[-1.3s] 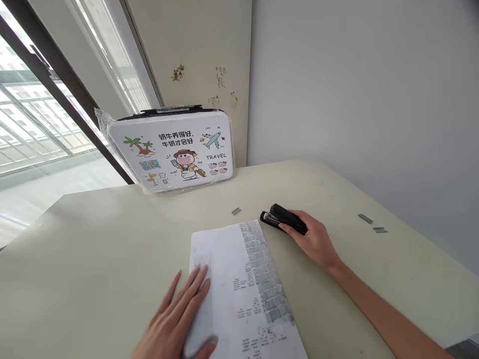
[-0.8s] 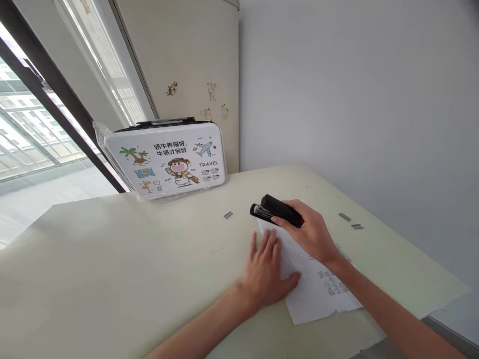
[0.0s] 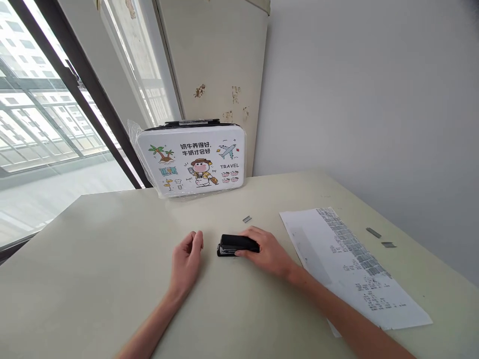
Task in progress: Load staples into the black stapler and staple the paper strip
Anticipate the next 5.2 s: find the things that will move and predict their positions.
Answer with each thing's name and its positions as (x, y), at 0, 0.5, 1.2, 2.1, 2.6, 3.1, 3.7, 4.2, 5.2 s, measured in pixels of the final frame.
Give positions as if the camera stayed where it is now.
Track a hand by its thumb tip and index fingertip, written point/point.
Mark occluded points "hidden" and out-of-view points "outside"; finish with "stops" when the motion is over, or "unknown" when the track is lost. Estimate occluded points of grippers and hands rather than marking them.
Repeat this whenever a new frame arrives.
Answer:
black stapler: (238, 245) (240, 247) (239, 248) (249, 236) (246, 238) (219, 223) (221, 219) stops
printed white paper: (346, 265) (346, 265) (346, 265) (346, 265) (346, 265) (346, 265) (346, 265) (346, 265) (332, 282)
silver staple strip: hidden hidden hidden hidden hidden (197, 254) (282, 238) (380, 241) (372, 240)
left hand: (202, 233)/(198, 253) (190, 229)/(196, 238) (198, 233)/(209, 230) (214, 238)/(213, 222) (215, 242)/(218, 230) (184, 236)/(201, 228) (197, 236)/(213, 233) (201, 237)/(211, 237) (204, 243)/(200, 257)
right hand: (236, 251)/(235, 243) (257, 231)/(248, 234) (250, 252)/(231, 247) (249, 239)/(246, 230) (245, 241)/(244, 231) (212, 230)/(210, 220) (283, 241)/(283, 239) (372, 241)/(372, 240) (300, 266)/(296, 238)

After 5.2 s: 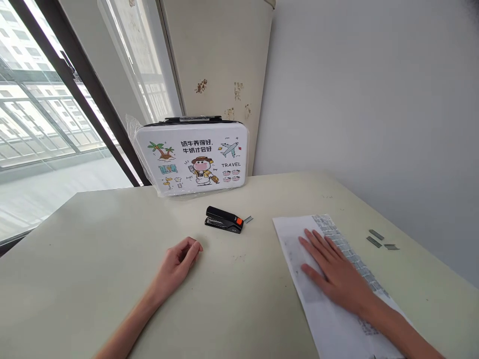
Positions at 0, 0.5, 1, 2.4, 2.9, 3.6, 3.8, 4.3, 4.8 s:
black stapler: (224, 219) (224, 219) (224, 219) (224, 219) (224, 219) (224, 219) (224, 219) (229, 214) (297, 254)
printed white paper: (337, 285) (238, 310) (216, 305) (216, 300) stops
left hand: (206, 244)/(201, 258) (208, 264)/(210, 251) (194, 264)/(199, 247) (183, 242)/(173, 252) (183, 242)/(174, 252) (194, 238)/(190, 238) (215, 224)/(217, 210) (229, 216)/(226, 211) (297, 260)/(290, 250)
right hand: (303, 268)/(299, 239) (211, 311)/(216, 267) (196, 316)/(204, 272) (284, 222)/(280, 225) (284, 222)/(280, 225) (284, 222)/(280, 225) (285, 222)/(280, 225) (286, 222)/(280, 224) (303, 209)/(291, 216)

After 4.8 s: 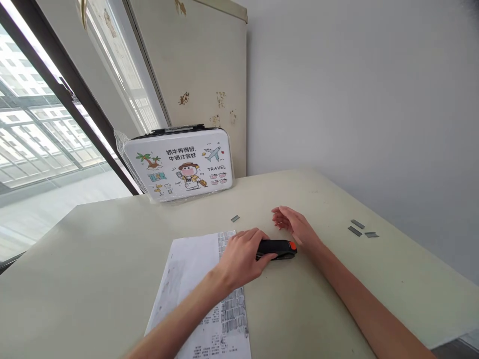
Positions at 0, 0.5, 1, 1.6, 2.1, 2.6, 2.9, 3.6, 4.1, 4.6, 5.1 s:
printed white paper: (202, 297) (202, 297) (187, 294) stops
silver staple strip: (235, 218) (235, 218) (235, 218) (235, 218) (235, 218) (235, 218) (235, 217) (236, 251) (238, 254) (243, 264) (244, 260)
left hand: (273, 255)/(267, 246) (256, 269)/(249, 235) (232, 261)/(233, 244) (253, 260)/(252, 257) (237, 262)/(236, 259) (231, 225)/(230, 223) (234, 220)/(232, 215) (231, 250)/(230, 251) (232, 254)/(235, 257) (240, 257)/(233, 283) (228, 258)/(230, 258)
right hand: (279, 206)/(272, 214) (274, 213)/(265, 225) (274, 213)/(264, 229) (263, 242)/(264, 246) (265, 241)/(263, 242) (280, 214)/(276, 225) (297, 241)/(292, 239) (295, 257)/(291, 244) (300, 254)/(296, 240) (247, 263)/(241, 259) (250, 255)/(244, 258)

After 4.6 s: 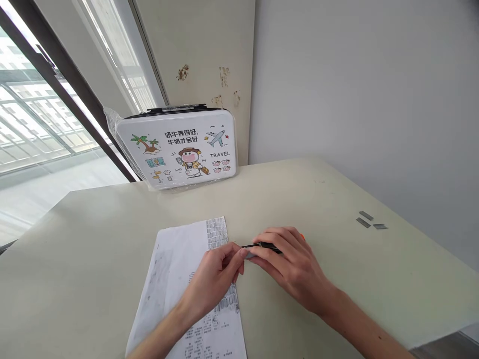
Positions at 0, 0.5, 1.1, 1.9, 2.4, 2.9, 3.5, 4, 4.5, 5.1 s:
black stapler: (278, 246) (280, 245) (279, 245) (279, 242) (279, 242) (279, 242) (279, 246) (278, 252) (278, 254) (284, 266)
printed white paper: (190, 289) (190, 289) (190, 289) (190, 289) (190, 289) (190, 289) hidden hidden (194, 306) (215, 273)
left hand: (248, 248)/(240, 273) (234, 249)/(234, 248) (232, 251)/(234, 250) (248, 254)/(246, 248) (266, 253)/(262, 235) (266, 252)/(259, 236) unknown
right hand: (256, 254)/(249, 250) (256, 245)/(250, 248) (254, 250)/(248, 244) (293, 246)/(289, 238) (293, 245)/(290, 237) (294, 246)/(290, 237) (292, 250)/(291, 243) (292, 258)/(290, 248) (292, 259)/(289, 249) (298, 269)/(290, 254)

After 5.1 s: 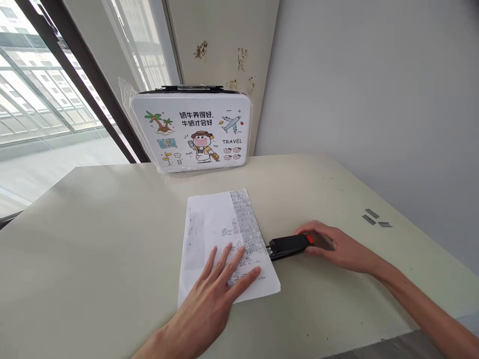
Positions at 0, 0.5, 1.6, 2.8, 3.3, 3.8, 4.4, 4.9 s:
black stapler: (290, 245) (289, 246) (289, 247) (280, 250) (280, 250) (280, 249) (291, 242) (292, 241)
left hand: (211, 296)/(261, 270) (219, 296)/(265, 273) (267, 296)/(279, 267) (269, 298)/(277, 269) (269, 296)/(278, 268) (269, 295)/(278, 267) (268, 293)/(277, 266) (263, 295)/(275, 271)
right hand: (304, 247)/(295, 235) (286, 252)/(274, 242) (287, 251)/(276, 244) (250, 221)/(250, 217) (249, 222)/(249, 217) (251, 222)/(250, 217) (250, 226)/(245, 213) (250, 226)/(245, 214)

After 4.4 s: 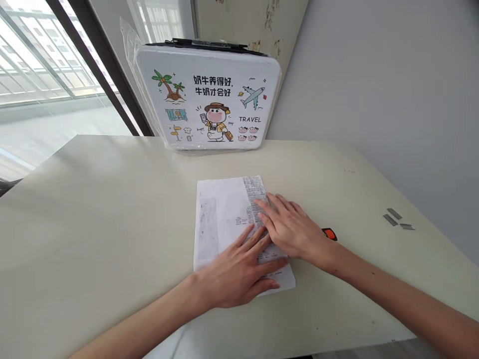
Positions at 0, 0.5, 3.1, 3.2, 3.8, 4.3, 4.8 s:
black stapler: (308, 237) (309, 237) hidden (304, 230) (304, 230) (304, 230) (288, 235)
printed white paper: (239, 233) (239, 234) (326, 207) (348, 190) (337, 205) (344, 206) (344, 206)
right hand: (262, 216)/(256, 200) (263, 215)/(256, 201) (378, 193)/(345, 189) (393, 184)/(365, 180) (360, 200)/(360, 188) (332, 227)/(323, 200) (274, 241)/(269, 226)

